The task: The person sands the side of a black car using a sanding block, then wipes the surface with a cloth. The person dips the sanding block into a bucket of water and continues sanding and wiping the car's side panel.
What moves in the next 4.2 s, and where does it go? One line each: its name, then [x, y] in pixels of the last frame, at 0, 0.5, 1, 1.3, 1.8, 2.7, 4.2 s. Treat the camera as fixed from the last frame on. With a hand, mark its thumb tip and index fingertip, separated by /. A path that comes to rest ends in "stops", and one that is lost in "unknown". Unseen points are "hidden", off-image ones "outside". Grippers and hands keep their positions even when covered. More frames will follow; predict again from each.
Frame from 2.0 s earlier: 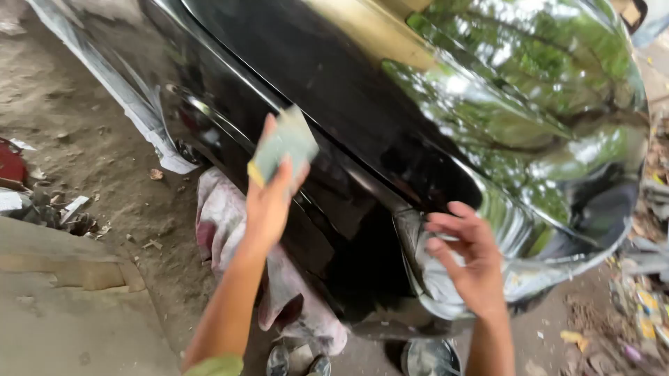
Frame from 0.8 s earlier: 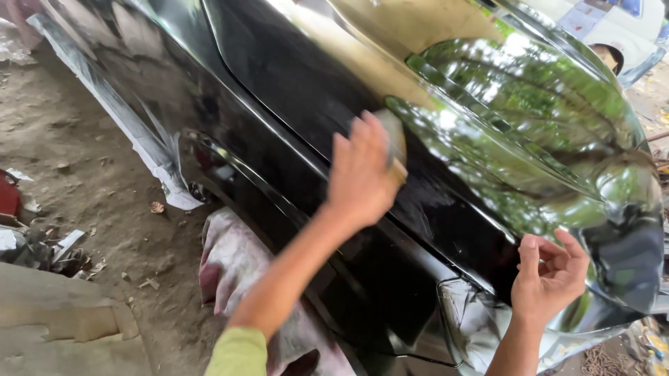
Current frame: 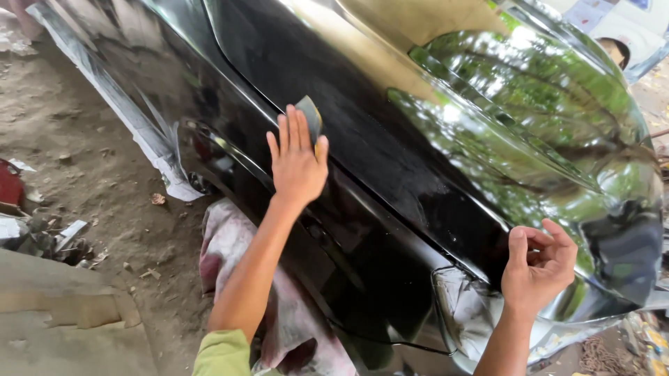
gray and yellow sanding pad: [307, 123] [289, 120] [378, 171] [371, 154] [334, 138] [234, 69] outside
left hand: [341, 151]/[313, 119] [307, 122]/[294, 88] [409, 197]/[390, 156] [408, 184]/[385, 134] [367, 169]/[349, 124] [270, 79]/[245, 54] [247, 9]/outside
right hand: [519, 231]/[544, 227] [518, 233]/[540, 225] [521, 230]/[535, 227] [518, 226]/[529, 226] [522, 234]/[532, 234] [553, 267]/[566, 262] [445, 206]/[458, 202]

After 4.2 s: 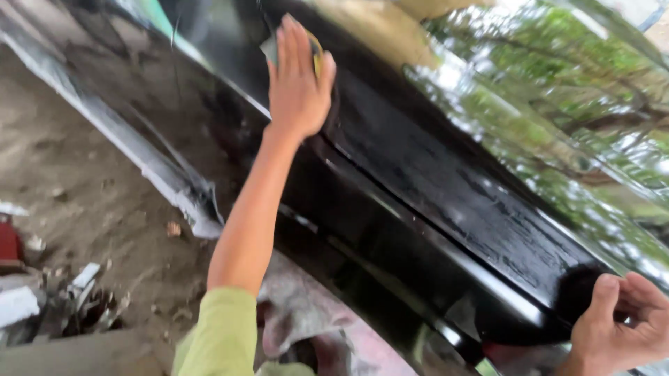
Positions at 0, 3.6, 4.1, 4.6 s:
gray and yellow sanding pad: [293, 54] [286, 98] [333, 172] [278, 102]
left hand: [348, 76]/[313, 36] [336, 123]/[301, 92] [352, 167]/[316, 134] [322, 114]/[287, 84]

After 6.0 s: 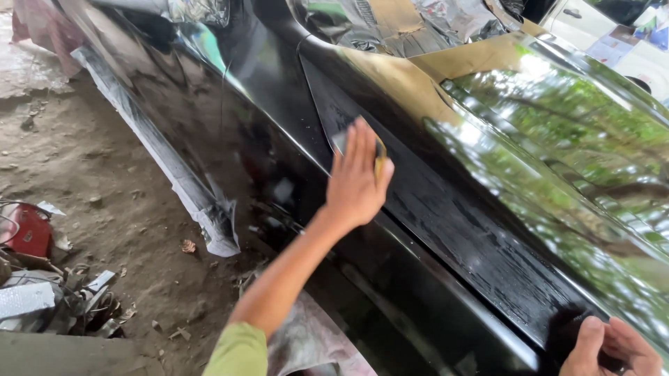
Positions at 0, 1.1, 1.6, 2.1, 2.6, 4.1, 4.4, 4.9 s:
gray and yellow sanding pad: [359, 149] [350, 173] [317, 120] [364, 174] outside outside [599, 371] [493, 283]
left hand: [377, 141]/[350, 109] [371, 169]/[345, 137] [347, 135]/[323, 106] [390, 201]/[377, 162] outside/[478, 360] [379, 234]/[405, 207] [392, 232]/[415, 206] [404, 223]/[430, 194]
right hand: [590, 340]/[607, 340] [589, 342]/[606, 344] [588, 343]/[603, 345] [586, 338]/[598, 338] outside/[534, 363] outside [553, 362]/[615, 371] [476, 297]/[518, 286]

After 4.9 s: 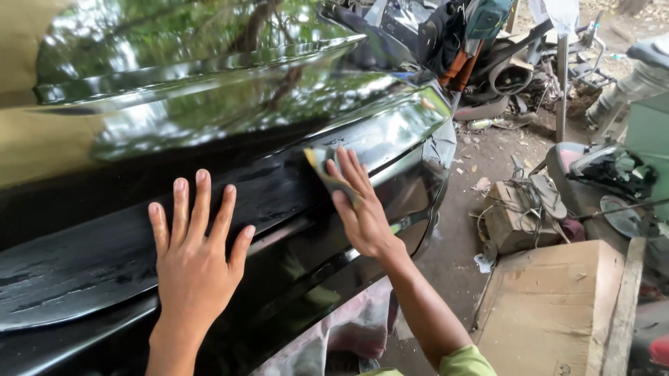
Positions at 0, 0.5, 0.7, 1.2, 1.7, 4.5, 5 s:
gray and yellow sanding pad: [330, 172] [352, 218] [365, 218] [352, 170] [328, 176] hidden hidden
left hand: [250, 230]/[229, 189] [343, 231]/[335, 218] [361, 233]/[354, 231] [257, 214]/[239, 192] [217, 252]/[188, 227] [181, 207]/[172, 189] [171, 215]/[156, 198]
right hand: [337, 192]/[339, 155] [386, 235]/[383, 186] [375, 261]/[378, 212] [352, 178]/[351, 136] [332, 179]/[332, 140] unknown

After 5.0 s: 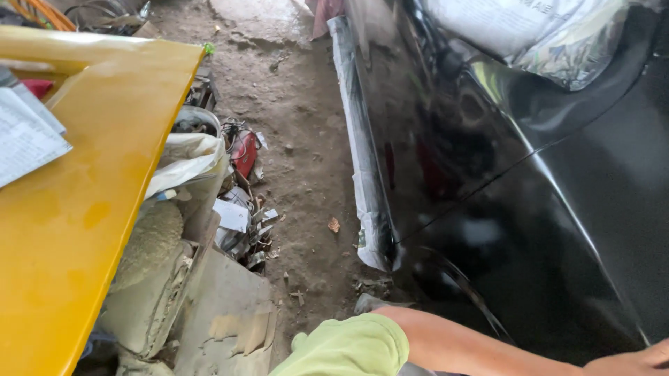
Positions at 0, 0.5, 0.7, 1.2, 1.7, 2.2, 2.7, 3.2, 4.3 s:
gray and yellow sanding pad: hidden hidden hidden hidden [365, 220] [318, 79] [305, 10] outside outside
left hand: outside outside outside outside [333, 218]/[328, 203] [294, 102]/[288, 96] [292, 21]/[287, 20] outside outside

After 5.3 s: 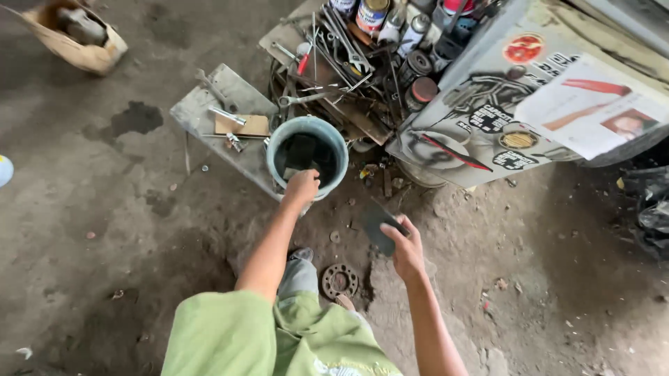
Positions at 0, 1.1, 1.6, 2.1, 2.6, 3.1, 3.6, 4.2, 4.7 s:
gray and yellow sanding pad: [383, 229] hidden hidden hidden hidden [433, 304] outside outside outside
small off-white cloth: [293, 174] [324, 148] [330, 156] [317, 155] [318, 141] [447, 296] outside outside outside
left hand: [319, 180]/[316, 174] [323, 121]/[326, 125] [327, 136]/[327, 144] [327, 159]/[321, 156] [324, 147]/[317, 146] [465, 284]/[453, 297] outside outside outside
right hand: [382, 233]/[394, 233] [317, 171]/[321, 164] [330, 154]/[328, 154] [298, 184]/[302, 174] [304, 168]/[313, 166] [427, 303]/[443, 301] outside outside outside

